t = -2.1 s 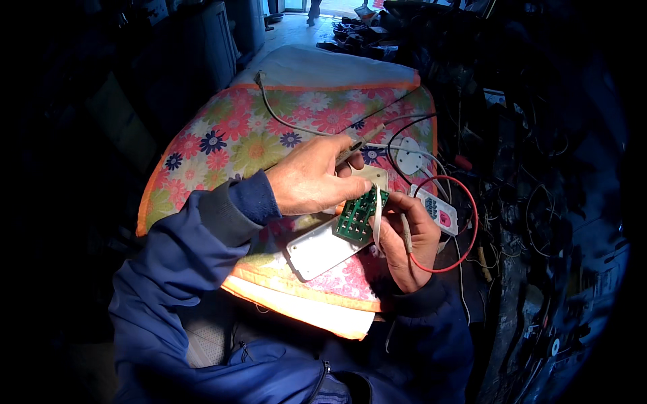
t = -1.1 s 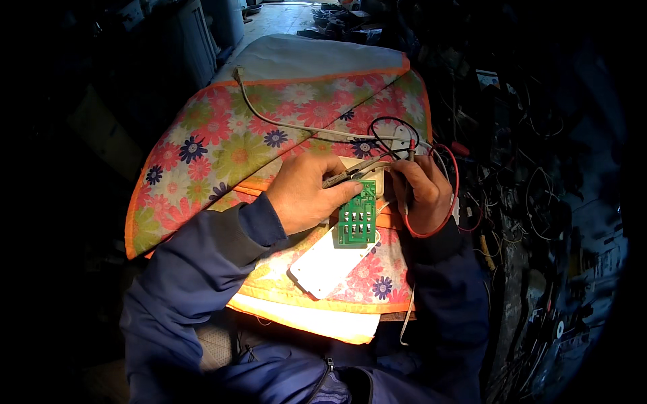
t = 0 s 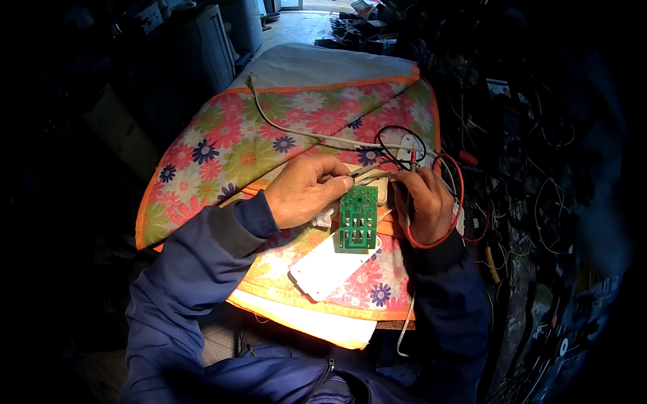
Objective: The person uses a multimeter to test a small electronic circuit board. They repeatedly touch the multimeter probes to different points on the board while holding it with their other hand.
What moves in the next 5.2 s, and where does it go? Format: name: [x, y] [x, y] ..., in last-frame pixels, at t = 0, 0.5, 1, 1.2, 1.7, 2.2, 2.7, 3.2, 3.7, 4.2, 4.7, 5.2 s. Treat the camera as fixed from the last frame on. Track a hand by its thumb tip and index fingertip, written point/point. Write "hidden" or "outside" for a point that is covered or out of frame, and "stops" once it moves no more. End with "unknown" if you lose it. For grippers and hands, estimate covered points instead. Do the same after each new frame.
multimeter probe with red lead: [411, 190] [412, 190] [412, 191] [412, 192] [411, 190] [411, 191] [410, 192] [411, 190] [418, 190] [421, 193] [499, 236] [480, 243]
white controller shell with pink panel: [459, 218] [459, 218] [459, 218] [459, 218] [459, 218] [459, 218] [459, 218] [459, 218] [459, 218] [459, 218] [459, 218] [446, 212]
right hand: [401, 184]/[401, 175] [401, 183]/[401, 175] [402, 183]/[402, 175] [401, 184]/[401, 176] [399, 187]/[400, 176] [400, 186]/[400, 176] [399, 185]/[401, 176] [399, 185]/[401, 175] [403, 181]/[408, 167] [405, 183]/[407, 173] [487, 218]/[482, 203] [464, 240]/[469, 222]

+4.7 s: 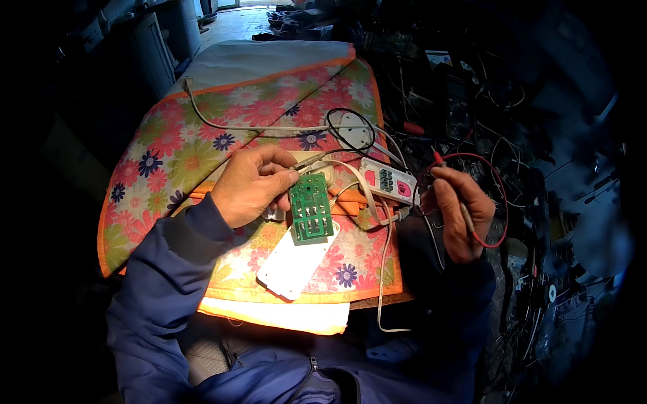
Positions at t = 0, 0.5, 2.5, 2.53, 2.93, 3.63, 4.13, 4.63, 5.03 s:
multimeter probe with red lead: [457, 198] [439, 209] [376, 194] [375, 192] [363, 205] [364, 202] [364, 202] stops
white controller shell with pink panel: [387, 181] [388, 182] [316, 119] stops
right hand: [440, 182]/[433, 169] [422, 208]/[423, 190] [340, 201]/[341, 183] [340, 201]/[343, 183] [328, 219]/[336, 191] [329, 216]/[338, 187] stops

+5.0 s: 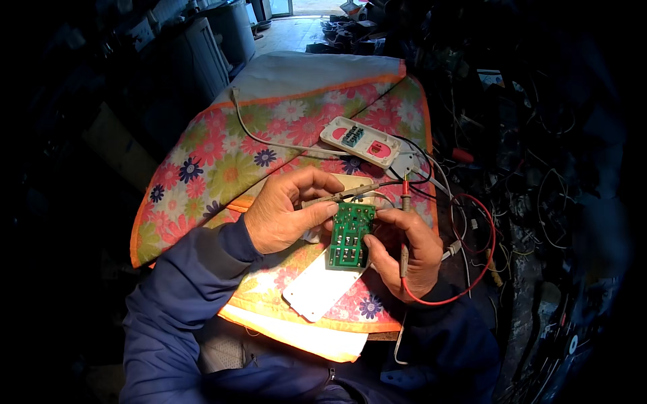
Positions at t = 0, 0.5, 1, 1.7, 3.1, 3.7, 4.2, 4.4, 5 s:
multimeter probe with red lead: [405, 232] [400, 230] [400, 228] [401, 230] [401, 229] [402, 229] [404, 229] [405, 230] [408, 251]
right hand: [367, 242]/[378, 216] [364, 239]/[375, 214] [363, 239]/[375, 213] [365, 241]/[374, 215] [366, 240]/[376, 215] [367, 239]/[376, 214] [369, 238]/[379, 212] [380, 231]/[387, 201] [385, 246]/[385, 214]

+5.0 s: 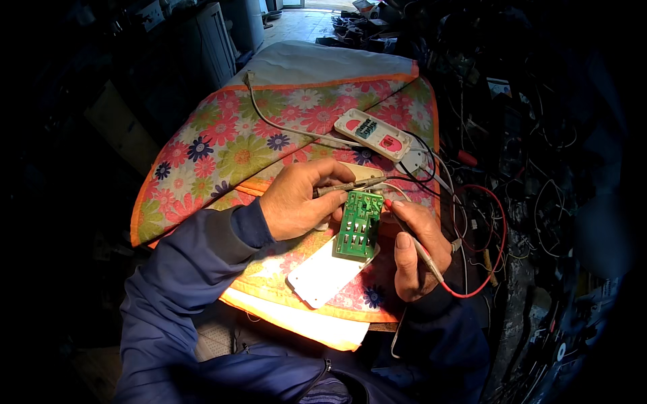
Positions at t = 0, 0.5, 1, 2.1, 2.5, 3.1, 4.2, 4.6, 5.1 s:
multimeter probe with red lead: [416, 242] [404, 244] [403, 244] [393, 243] [393, 241] [388, 242] [401, 247] [403, 245] [404, 239]
multimeter probe with black lead: [351, 186] [336, 172] [326, 157] [330, 166] [335, 173] [336, 183] [335, 172] [347, 167] [349, 169]
left hand: [344, 196]/[351, 183] [330, 181]/[327, 172] [326, 175]/[314, 178] [342, 189]/[350, 181] [344, 193]/[350, 184] [341, 199]/[348, 189] [345, 195]/[352, 186] [356, 194]/[358, 183] [355, 194]/[360, 185]
right hand: [394, 236]/[396, 205] [383, 236]/[382, 217] [382, 235]/[382, 217] [372, 229]/[373, 210] [374, 224]/[375, 208] [370, 225]/[371, 208] [379, 231]/[380, 217] [381, 227]/[383, 214] [388, 221]/[384, 208]

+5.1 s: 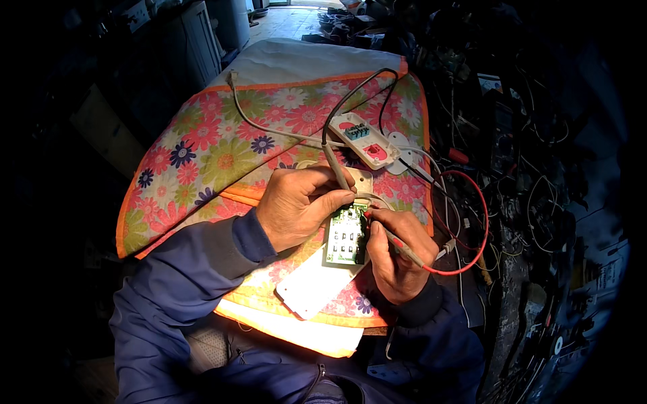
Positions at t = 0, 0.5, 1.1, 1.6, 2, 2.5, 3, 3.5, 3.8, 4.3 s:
multimeter probe with red lead: [397, 242] [384, 241] [390, 243] [397, 243] [392, 244] [393, 249] [394, 244] stops
multimeter probe with black lead: [338, 171] [329, 182] [339, 183] [310, 148] [319, 156] [327, 158] [333, 165] [339, 170] stops
left hand: [345, 197]/[350, 188] [341, 199]/[344, 192] [346, 203]/[347, 195] [328, 183]/[331, 172] [330, 188]/[335, 177] [332, 191]/[337, 184] [333, 194]/[339, 187] [335, 196]/[339, 188] stops
right hand: [380, 224]/[375, 212] [369, 226]/[369, 214] [372, 227]/[371, 216] [375, 227]/[376, 215] [373, 229]/[374, 214] stops

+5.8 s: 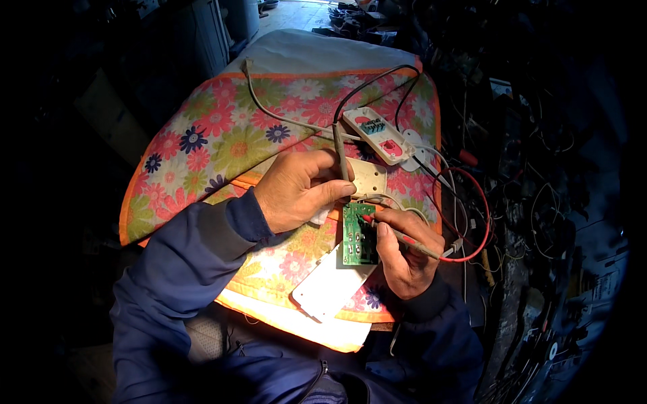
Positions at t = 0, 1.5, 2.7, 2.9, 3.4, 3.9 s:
multimeter probe with red lead: [404, 239] [409, 238] [404, 243] [402, 243] [396, 245] [383, 244]
multimeter probe with black lead: [341, 155] [349, 165] [352, 167] [353, 167] [349, 168] [333, 175]
left hand: [349, 187]/[351, 183] [351, 195]/[350, 189] [348, 196]/[349, 186] [349, 195]/[351, 188] [344, 198]/[344, 189] [338, 195]/[340, 192]
right hand: [380, 228]/[380, 218] [388, 226]/[381, 217] [384, 233]/[376, 223] [382, 233]/[376, 222] [372, 234]/[369, 221] [363, 235]/[365, 221]

